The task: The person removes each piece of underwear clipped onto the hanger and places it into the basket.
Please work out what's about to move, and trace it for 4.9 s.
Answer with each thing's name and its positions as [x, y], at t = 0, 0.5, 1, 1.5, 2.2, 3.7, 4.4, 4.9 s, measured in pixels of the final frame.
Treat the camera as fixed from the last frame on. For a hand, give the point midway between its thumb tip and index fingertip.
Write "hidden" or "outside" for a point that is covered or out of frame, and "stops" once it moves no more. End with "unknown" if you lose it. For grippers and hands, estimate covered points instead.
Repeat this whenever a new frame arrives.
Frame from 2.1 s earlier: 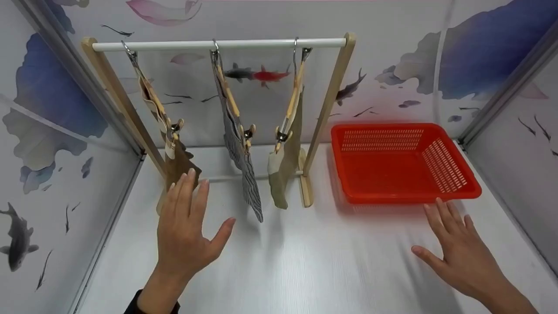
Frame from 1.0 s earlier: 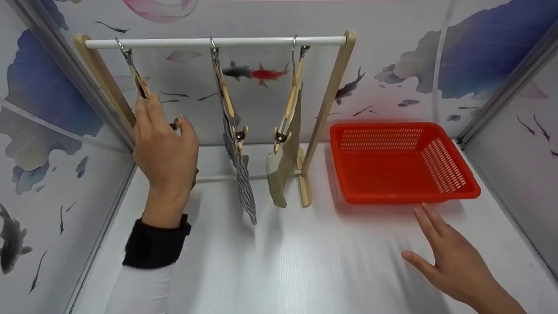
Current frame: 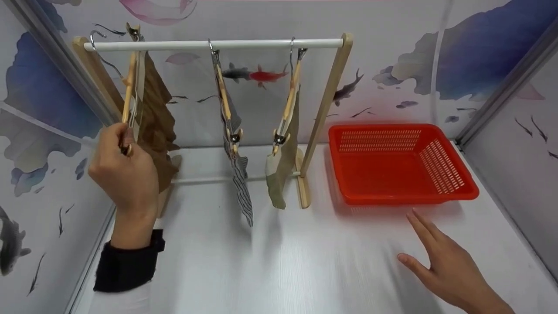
brown underwear: [157, 122] [164, 148] [157, 164] [169, 183] [183, 207] [248, 242] [287, 247] [300, 253]
wooden clip hanger: [130, 85] [129, 117] [126, 138] [135, 162] [145, 188] [228, 219] [275, 222] [296, 226]
left hand: [132, 128] [123, 160] [112, 187] [102, 210] [102, 230] [181, 243] [227, 234] [247, 234]
right hand: [403, 233] [397, 232] [388, 233] [380, 233] [379, 232] [382, 228] [381, 214] [367, 216]

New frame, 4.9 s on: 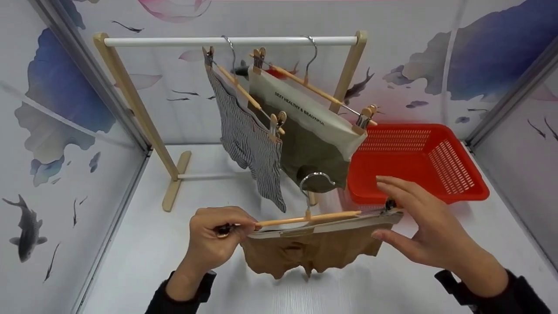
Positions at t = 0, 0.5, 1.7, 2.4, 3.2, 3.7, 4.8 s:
brown underwear: [312, 247] [319, 251] [333, 246] [335, 243] [334, 245] [373, 263] [385, 268]
wooden clip hanger: [309, 219] [327, 225] [347, 217] [349, 215] [348, 217] [347, 216] [341, 220]
left hand: [260, 227] [276, 230] [281, 212] [282, 207] [281, 208] [280, 209] [307, 217]
right hand: [379, 212] [370, 227] [391, 222] [396, 221] [394, 223] [394, 223] [385, 228]

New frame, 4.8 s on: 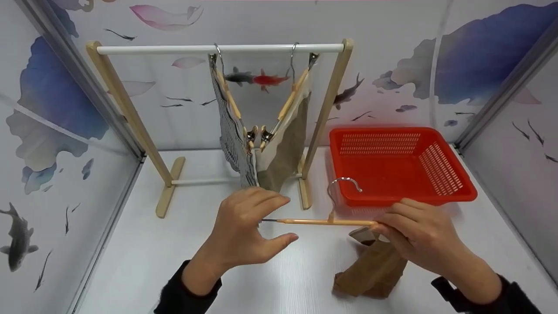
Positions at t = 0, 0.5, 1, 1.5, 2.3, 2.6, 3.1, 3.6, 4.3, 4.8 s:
brown underwear: [375, 269] [374, 269] [375, 269] [373, 265] [375, 264] [377, 264] [365, 270] [365, 270] [365, 270] [355, 274]
wooden clip hanger: [331, 222] [329, 226] [327, 228] [321, 226] [323, 226] [322, 227] [323, 227] [315, 222] [297, 212] [283, 209]
left hand: [298, 220] [293, 230] [292, 232] [288, 230] [289, 232] [288, 234] [289, 233] [281, 231] [266, 224] [248, 223]
right hand: [374, 229] [372, 231] [383, 223] [399, 224] [404, 224] [407, 225] [409, 224] [402, 217] [368, 253] [353, 272]

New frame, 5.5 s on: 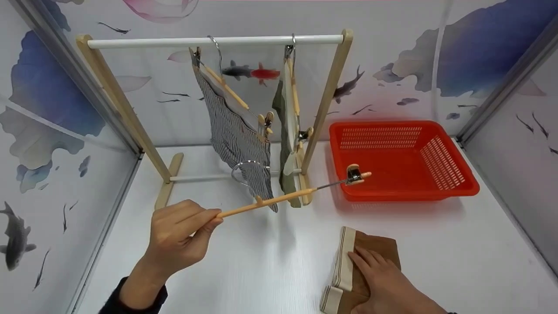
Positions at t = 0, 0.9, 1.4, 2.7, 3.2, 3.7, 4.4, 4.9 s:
brown underwear: [359, 262] [353, 275] [362, 265] [432, 177] [447, 143] [408, 172] stops
wooden clip hanger: [261, 203] [219, 189] [182, 175] [150, 153] [156, 150] [154, 150] [157, 126] [145, 101]
left hand: [227, 217] [188, 215] [156, 210] [133, 194] [139, 190] [139, 189] [139, 166] [127, 145]
right hand: [351, 278] [360, 272] [375, 256] [451, 169] [466, 132] [461, 142] [448, 162] [448, 164]

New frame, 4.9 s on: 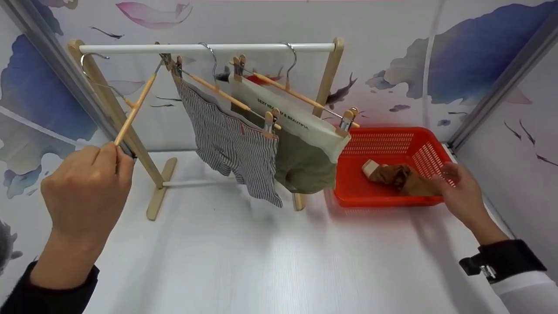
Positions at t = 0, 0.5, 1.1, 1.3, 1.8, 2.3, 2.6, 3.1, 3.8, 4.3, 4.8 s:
wooden clip hanger: [137, 106] [126, 88] [136, 83] [136, 82] [138, 89] [149, 92] stops
left hand: [117, 151] [111, 126] [121, 116] [121, 114] [125, 120] [134, 129] [132, 138] [171, 175] [239, 168] [257, 153] [274, 127]
right hand: [439, 169] [434, 173] [418, 188] [412, 194] [411, 197] [409, 199] [408, 201] [406, 203] [401, 213] [394, 219] [389, 222]

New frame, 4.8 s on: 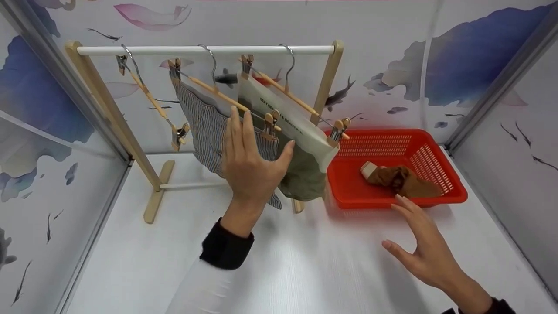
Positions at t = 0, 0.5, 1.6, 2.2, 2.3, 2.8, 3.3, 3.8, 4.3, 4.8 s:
striped underwear: [212, 135] [204, 134] [212, 129] [208, 163] [211, 167] [209, 185] [227, 216] [253, 230] [282, 246] [304, 260]
wooden clip hanger: [216, 92] [214, 92] [192, 91] [189, 119] [188, 124] [194, 144] [212, 177] [238, 196] [278, 209] [309, 221]
left hand: [274, 129] [260, 115] [206, 125] [176, 154] [171, 161] [152, 183] [155, 204] [179, 211] [219, 216] [252, 221]
right hand: [388, 223] [385, 225] [387, 229] [385, 229] [385, 229] [383, 229] [385, 225] [386, 218] [384, 214] [368, 220]

